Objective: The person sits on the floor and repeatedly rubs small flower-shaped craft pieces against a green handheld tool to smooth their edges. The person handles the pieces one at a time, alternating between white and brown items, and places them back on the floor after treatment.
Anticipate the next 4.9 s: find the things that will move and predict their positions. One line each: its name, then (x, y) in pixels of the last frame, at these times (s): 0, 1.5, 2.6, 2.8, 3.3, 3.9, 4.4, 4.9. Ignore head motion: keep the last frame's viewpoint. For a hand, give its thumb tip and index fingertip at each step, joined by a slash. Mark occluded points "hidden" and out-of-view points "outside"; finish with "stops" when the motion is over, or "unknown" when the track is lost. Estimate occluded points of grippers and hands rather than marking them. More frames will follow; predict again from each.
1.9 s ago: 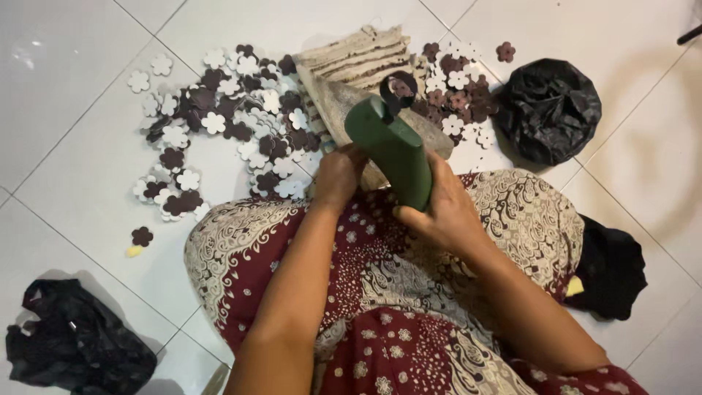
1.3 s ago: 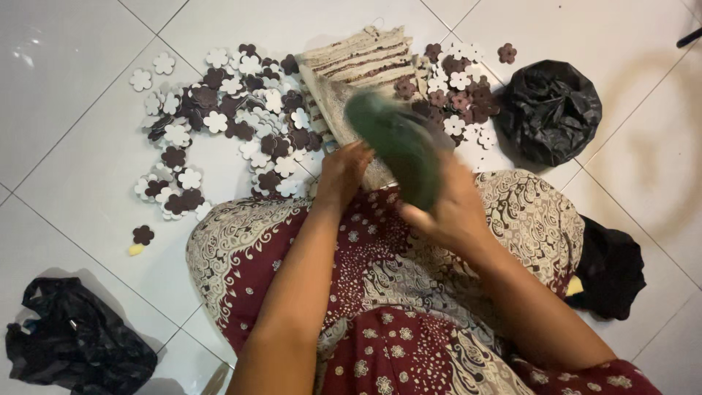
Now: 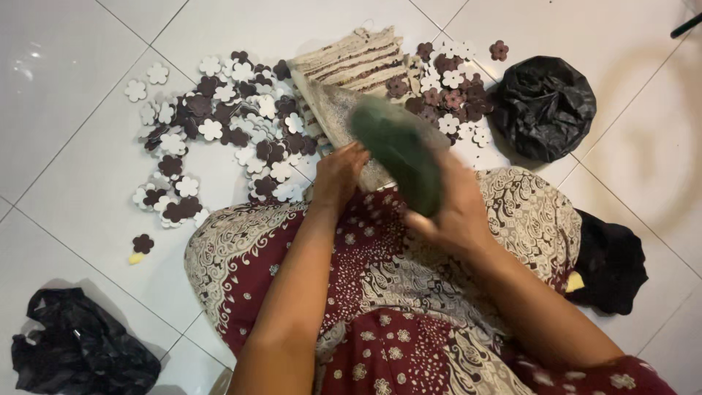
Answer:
green plastic shoe last: (401, 151) (400, 127) stops
thin metal hole punch: (361, 147) (319, 141) (238, 127) (234, 129) (276, 117) (342, 142) stops
brown flower cutout: hidden (370, 157) (453, 62) hidden hidden hidden hidden hidden
left hand: (369, 154)/(367, 146) (328, 139)/(329, 139) (244, 121)/(236, 110) (244, 123)/(236, 112) (285, 115)/(281, 100) (352, 144)/(354, 140) (356, 148)/(358, 140) (357, 149)/(355, 138)
right hand: (411, 215)/(427, 176) (373, 164)/(377, 148) (280, 164)/(272, 138) (272, 162)/(270, 147) (356, 153)/(357, 143) (386, 157)/(390, 151) (431, 159)/(434, 151) (428, 152)/(435, 144)

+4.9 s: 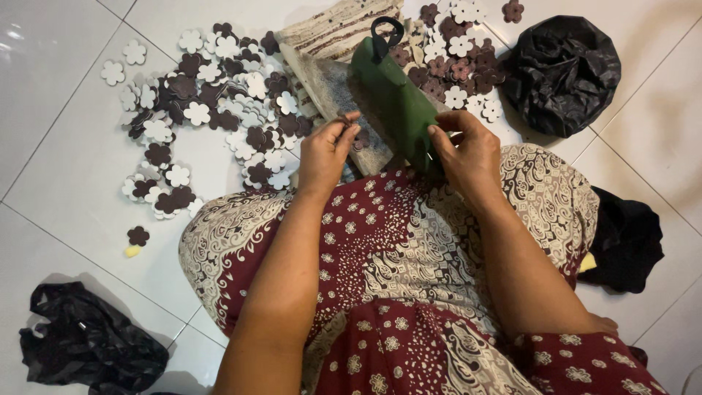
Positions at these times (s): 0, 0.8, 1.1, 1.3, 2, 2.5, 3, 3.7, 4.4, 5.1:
green plastic shoe last: (398, 103) (405, 93) (546, 116) (395, 128) (403, 122) (384, 140) (408, 129) (396, 96) (399, 94) (406, 110)
thin metal hole punch: (346, 121) (365, 125) (369, 125) (369, 126) (369, 128) (369, 128) (370, 127) (365, 126) (364, 127) (358, 134)
brown flower cutout: (359, 139) hidden hidden hidden hidden hidden hidden hidden hidden (375, 137)
left hand: (356, 128)/(354, 116) (366, 134)/(365, 126) (371, 137)/(371, 134) (360, 139)/(369, 134) (364, 144)/(370, 132) (363, 141)/(368, 131) (371, 135)/(371, 125) (364, 136)/(365, 128) stops
right hand: (432, 129)/(439, 120) (410, 148)/(443, 88) (437, 189)/(440, 162) (408, 193)/(431, 152) (408, 184)/(444, 123) (401, 185)/(422, 120) (413, 182)/(441, 123) (399, 145)/(432, 88) (398, 148)/(438, 93) (371, 148)/(371, 130)

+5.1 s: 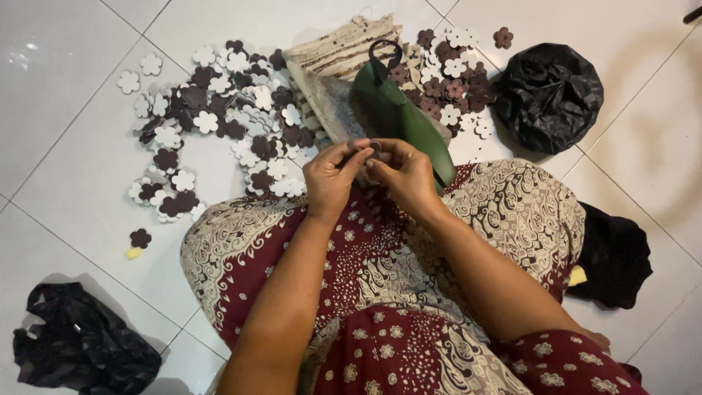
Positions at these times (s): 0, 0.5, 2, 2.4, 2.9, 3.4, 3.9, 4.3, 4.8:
green plastic shoe last: (403, 121) (403, 121) (403, 121) (403, 121) (403, 121) (400, 121) (395, 115) (393, 115) (391, 149)
thin metal hole punch: (358, 147) (342, 144) (253, 109) (313, 115) (342, 127) (341, 128) (357, 134) (365, 135) (368, 134)
left hand: (365, 151)/(363, 142) (354, 145)/(346, 147) (263, 107)/(258, 97) (322, 116)/(322, 108) (353, 132)/(354, 127) (352, 135)/(352, 129) (362, 142)/(362, 134) (365, 146)/(363, 135) (364, 144)/(365, 139)
right hand: (370, 161)/(371, 144) (369, 166)/(368, 153) (289, 175)/(281, 164) (373, 146)/(374, 142) (386, 166)/(388, 158) (403, 179)/(404, 173) (395, 161)/(442, 109) (402, 174)/(430, 112) (409, 203)/(432, 137)

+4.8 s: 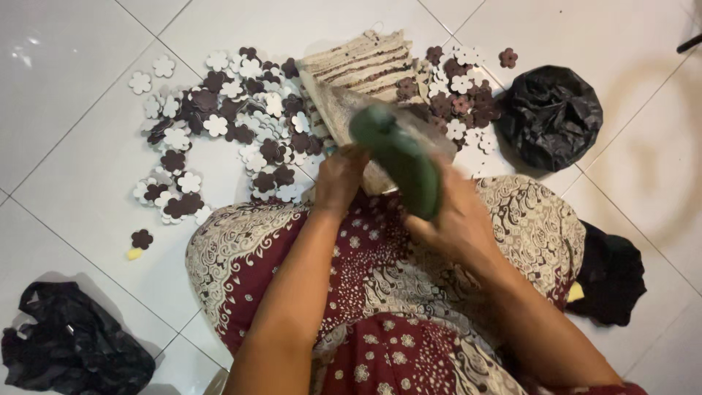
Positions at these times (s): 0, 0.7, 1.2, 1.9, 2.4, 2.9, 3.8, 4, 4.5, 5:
green plastic shoe last: (399, 159) (419, 164) (478, 159) (597, 154) (500, 115) (411, 133) (402, 130) stops
thin metal hole punch: (372, 143) (377, 141) (380, 143) (377, 141) (378, 141) (378, 143) (367, 146) (353, 150) (281, 129) (240, 125)
brown flower cutout: hidden hidden hidden hidden hidden hidden (383, 155) (376, 160) (379, 158) (464, 105)
left hand: (367, 153)/(368, 148) (370, 151)/(376, 145) (377, 152)/(379, 146) (374, 153)/(375, 145) (376, 153)/(379, 149) (368, 154)/(377, 141) (374, 153)/(370, 147) (372, 150)/(363, 151) (298, 126)/(294, 114) (248, 123)/(248, 110)
right hand: (411, 213)/(436, 150) (426, 201)/(406, 186) (416, 219)/(436, 170) (441, 199)/(483, 155) (431, 208)/(457, 156) (409, 197)/(444, 139) (379, 164)/(384, 146) (377, 166)/(381, 149) (382, 169)/(385, 149) (457, 105)/(475, 78)

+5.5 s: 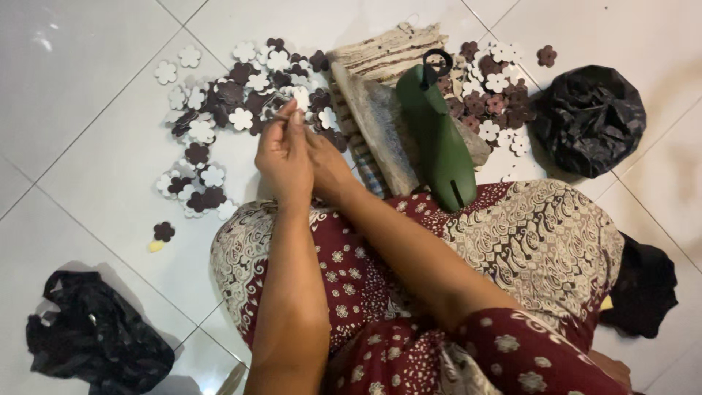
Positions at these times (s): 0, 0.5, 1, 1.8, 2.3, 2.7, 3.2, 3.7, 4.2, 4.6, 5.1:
green plastic shoe last: (435, 135) (435, 135) (435, 135) (428, 125) (427, 125) (424, 118) (590, 151) (421, 148) (554, 128) (424, 156) (481, 151)
thin metal hole punch: (283, 116) (314, 108) (336, 116) (366, 131) (375, 134) (383, 138) (389, 135) (393, 134) (396, 134) stops
left hand: (296, 116)/(294, 102) (324, 107)/(323, 96) (345, 117)/(346, 107) (376, 137)/(376, 130) (381, 140)/(382, 133) (388, 144)/(386, 135) (391, 145)/(392, 145) (387, 146)/(391, 132) (398, 146)/(399, 139) (389, 148)/(393, 141) (399, 145)/(401, 139)
right hand: (287, 168)/(281, 147) (333, 173)/(334, 162) (388, 148)/(392, 140) (433, 162)/(450, 133) (432, 162)/(450, 131) (410, 176)/(451, 116) (448, 186)/(471, 147) (419, 213)/(450, 141) (460, 228)/(485, 183) (422, 218)/(457, 145) (437, 210)/(458, 168)

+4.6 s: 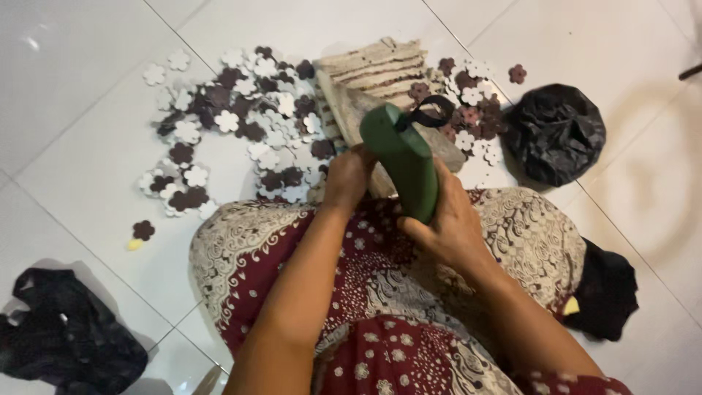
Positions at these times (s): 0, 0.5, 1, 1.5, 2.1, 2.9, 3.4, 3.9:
green plastic shoe last: (403, 160) (456, 157) (529, 132) (421, 131) (423, 141) stops
thin metal hole punch: (382, 144) (384, 146) (381, 146) (373, 141) (370, 150) (290, 133) (286, 126) (296, 122)
brown flower cutout: hidden hidden hidden hidden (385, 157) (438, 118) hidden hidden
left hand: (374, 157)/(378, 149) (383, 154)/(385, 148) (382, 155)/(382, 148) (371, 151)/(373, 148) (377, 153)/(378, 145) (300, 131)/(301, 121) (293, 122)/(287, 109) (301, 118)/(295, 105)
right hand: (403, 224)/(437, 154) (418, 217)/(438, 176) (423, 219)/(470, 178) (410, 181)/(451, 128) (388, 166)/(393, 149) (444, 129)/(452, 111) (311, 198)/(304, 181) (352, 170)/(343, 152)

